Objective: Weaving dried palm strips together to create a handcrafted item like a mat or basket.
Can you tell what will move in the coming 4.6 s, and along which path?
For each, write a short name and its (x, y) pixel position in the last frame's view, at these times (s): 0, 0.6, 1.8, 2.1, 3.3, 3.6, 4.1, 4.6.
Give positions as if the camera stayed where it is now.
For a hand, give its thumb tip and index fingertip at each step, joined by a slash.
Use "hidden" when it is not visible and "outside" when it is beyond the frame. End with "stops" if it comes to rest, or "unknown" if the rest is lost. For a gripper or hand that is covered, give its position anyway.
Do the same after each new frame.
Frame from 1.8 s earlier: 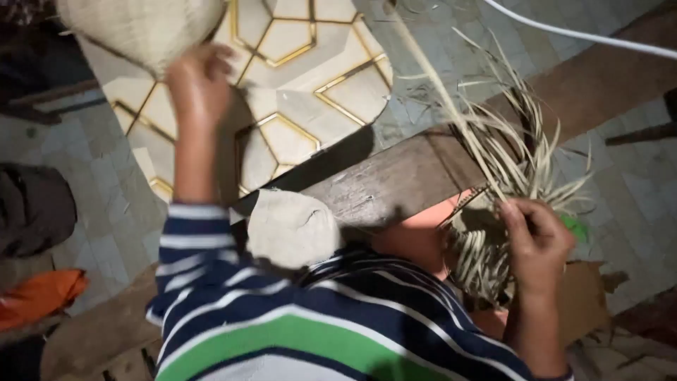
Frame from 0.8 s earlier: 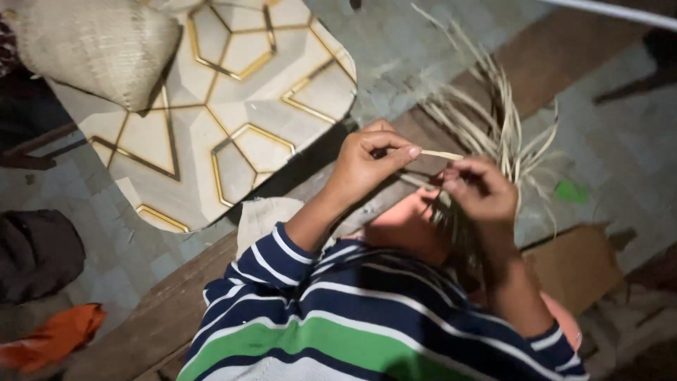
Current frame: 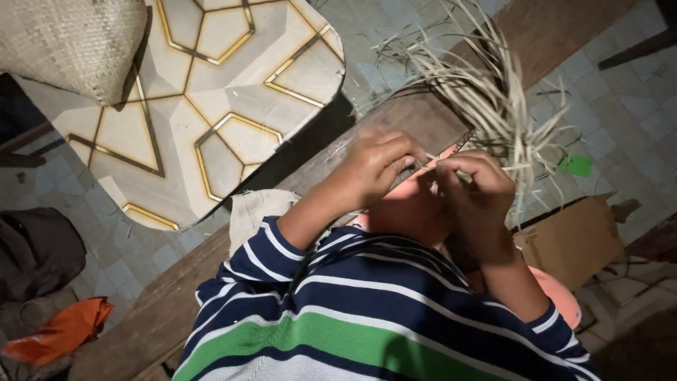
single dried palm strip: (429, 162) (410, 168) (396, 170) (394, 167) (401, 170) (405, 169) (406, 162) (433, 161)
left hand: (418, 156)/(428, 157) (402, 158)/(409, 155) (393, 161)/(395, 169) (391, 162)/(392, 169) (402, 167)/(400, 173) (403, 166)/(402, 170) (403, 157)/(402, 163) (427, 155)/(422, 158)
right hand: (438, 166)/(441, 166) (420, 167)/(425, 161) (405, 174)/(407, 169) (401, 173)/(402, 167) (408, 172)/(410, 169) (415, 167)/(415, 167) (415, 172)/(412, 162) (441, 163)/(440, 160)

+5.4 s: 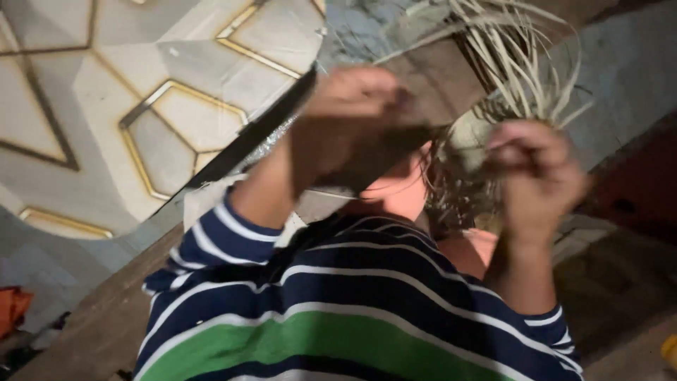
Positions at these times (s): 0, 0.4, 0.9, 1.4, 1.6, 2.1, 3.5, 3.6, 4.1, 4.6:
partly woven palm basket with loose strips: (481, 143) (481, 143) (471, 145) (502, 134) stops
single dried palm strip: (407, 116) (345, 99) (272, 97) (420, 118) (404, 121) (383, 128) (388, 129) stops
left hand: (404, 109)/(400, 116) (331, 27)/(335, 25) outside (406, 132)/(415, 144) (388, 130)/(391, 141) (368, 139)/(367, 157) (376, 141)/(371, 156) (377, 141)/(372, 154) (386, 144)/(380, 157) (382, 146)/(382, 158)
right hand: (502, 143)/(502, 138) (497, 194)/(512, 171) (455, 177)/(465, 174) (517, 175)/(541, 155) (485, 173)/(494, 152) (395, 150)/(391, 144) (400, 147)/(394, 139) (399, 148)/(393, 140) (404, 146)/(400, 141) (405, 145)/(397, 146)

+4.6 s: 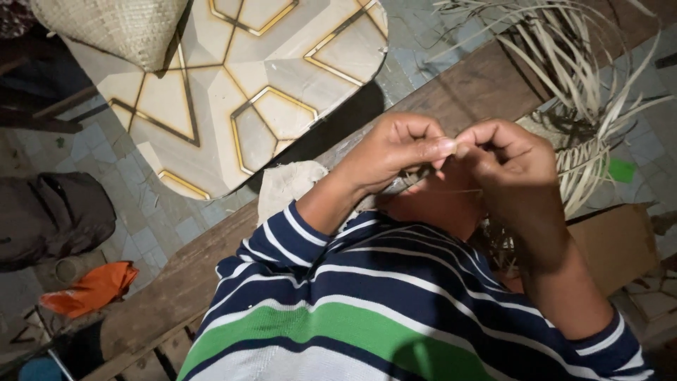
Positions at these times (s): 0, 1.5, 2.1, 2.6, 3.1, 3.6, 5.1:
partly woven palm basket with loose strips: (555, 140) (555, 140) (555, 140) (526, 181) (517, 185) (500, 186) (558, 198)
single dried palm strip: (454, 148) (460, 170) (439, 155) (442, 150) stops
left hand: (446, 148)/(443, 159) (456, 177)/(461, 176) (378, 95)/(377, 97) (334, 7)/outside (509, 158)/(500, 148) (486, 154)/(463, 128) (551, 179)/(544, 169)
right hand: (467, 152)/(459, 153) (458, 177)/(460, 175) (497, 203)/(490, 215) (485, 190)/(498, 193) (460, 199)/(484, 201) (465, 201)/(484, 202) (581, 163)/(591, 163)

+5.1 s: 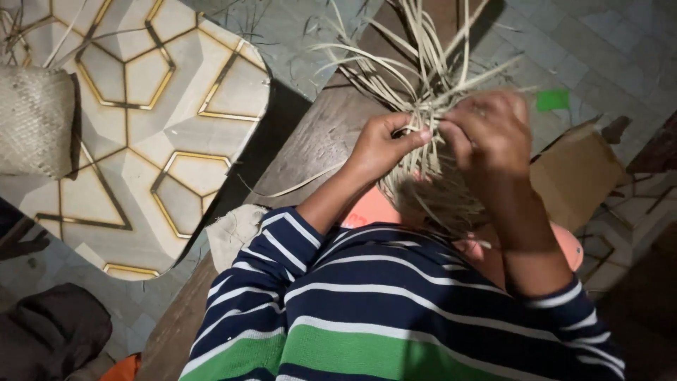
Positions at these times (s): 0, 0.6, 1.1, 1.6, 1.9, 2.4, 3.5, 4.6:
partly woven palm basket with loose strips: (428, 157) (429, 154) (439, 162) (442, 165) (442, 158) (434, 156) (443, 163) (446, 163)
left hand: (434, 137)/(428, 130) (419, 147)/(427, 134) (428, 157)/(431, 125) (423, 160)/(418, 150) (438, 152)/(438, 130) (439, 140)/(438, 114) (429, 131)/(426, 126) (440, 123)/(440, 132)
right hand: (440, 117)/(448, 113) (438, 104)/(436, 95) (453, 92)/(451, 86) (474, 51)/(478, 45) (523, 42)/(558, 37) (419, 167)/(425, 156) (465, 110)/(463, 97) (450, 127)/(458, 117)

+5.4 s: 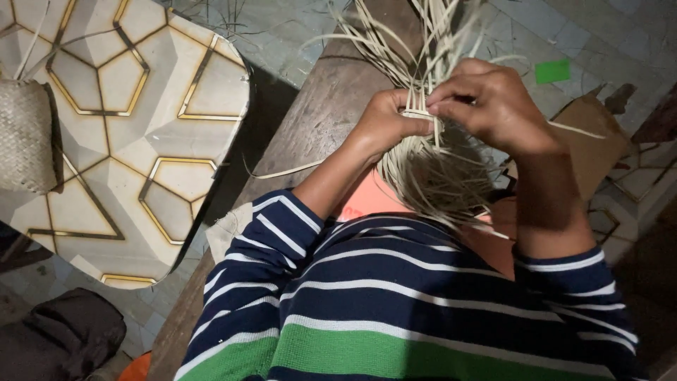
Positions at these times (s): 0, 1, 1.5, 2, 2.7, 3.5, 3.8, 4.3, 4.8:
left hand: (429, 131)/(433, 113) (426, 123)/(410, 102) (434, 121)/(437, 105) (433, 134)/(433, 124) (423, 148)/(426, 131) (427, 132)/(429, 132) (424, 128)/(413, 132) (433, 113)/(417, 123) (432, 115)/(427, 119)
right hand: (435, 112)/(434, 105) (440, 98)/(446, 106) (438, 88)/(438, 87) (442, 98)/(442, 95) (432, 111)/(432, 108) (429, 110)/(428, 109) (473, 104)/(480, 74) (469, 111)/(466, 97) (459, 102)/(456, 101)

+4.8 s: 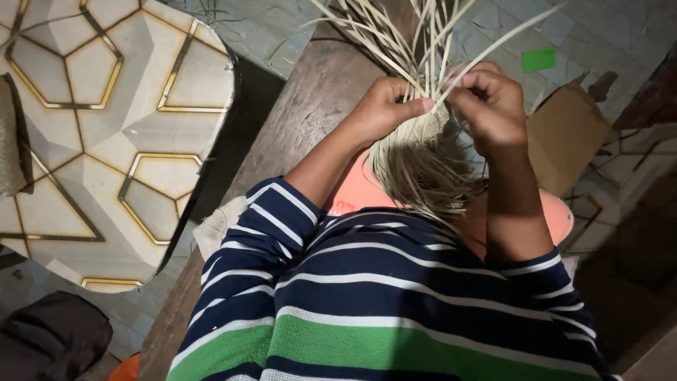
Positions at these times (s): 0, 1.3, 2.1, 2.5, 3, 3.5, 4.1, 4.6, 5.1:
left hand: (427, 107)/(422, 111) (423, 107)/(415, 113) (417, 111)/(429, 95) (425, 112)/(428, 108) (427, 115)/(420, 119) (452, 116)/(441, 120) (425, 114)/(417, 116) (438, 116)/(414, 121) (435, 130)/(431, 133)
right hand: (454, 93)/(451, 92) (506, 80)/(510, 85) (446, 99)/(451, 96) (462, 91)/(463, 85) (530, 42)/(542, 48) (447, 127)/(459, 114) (438, 140)/(428, 145) (443, 108)/(441, 102) (433, 111)/(439, 106)

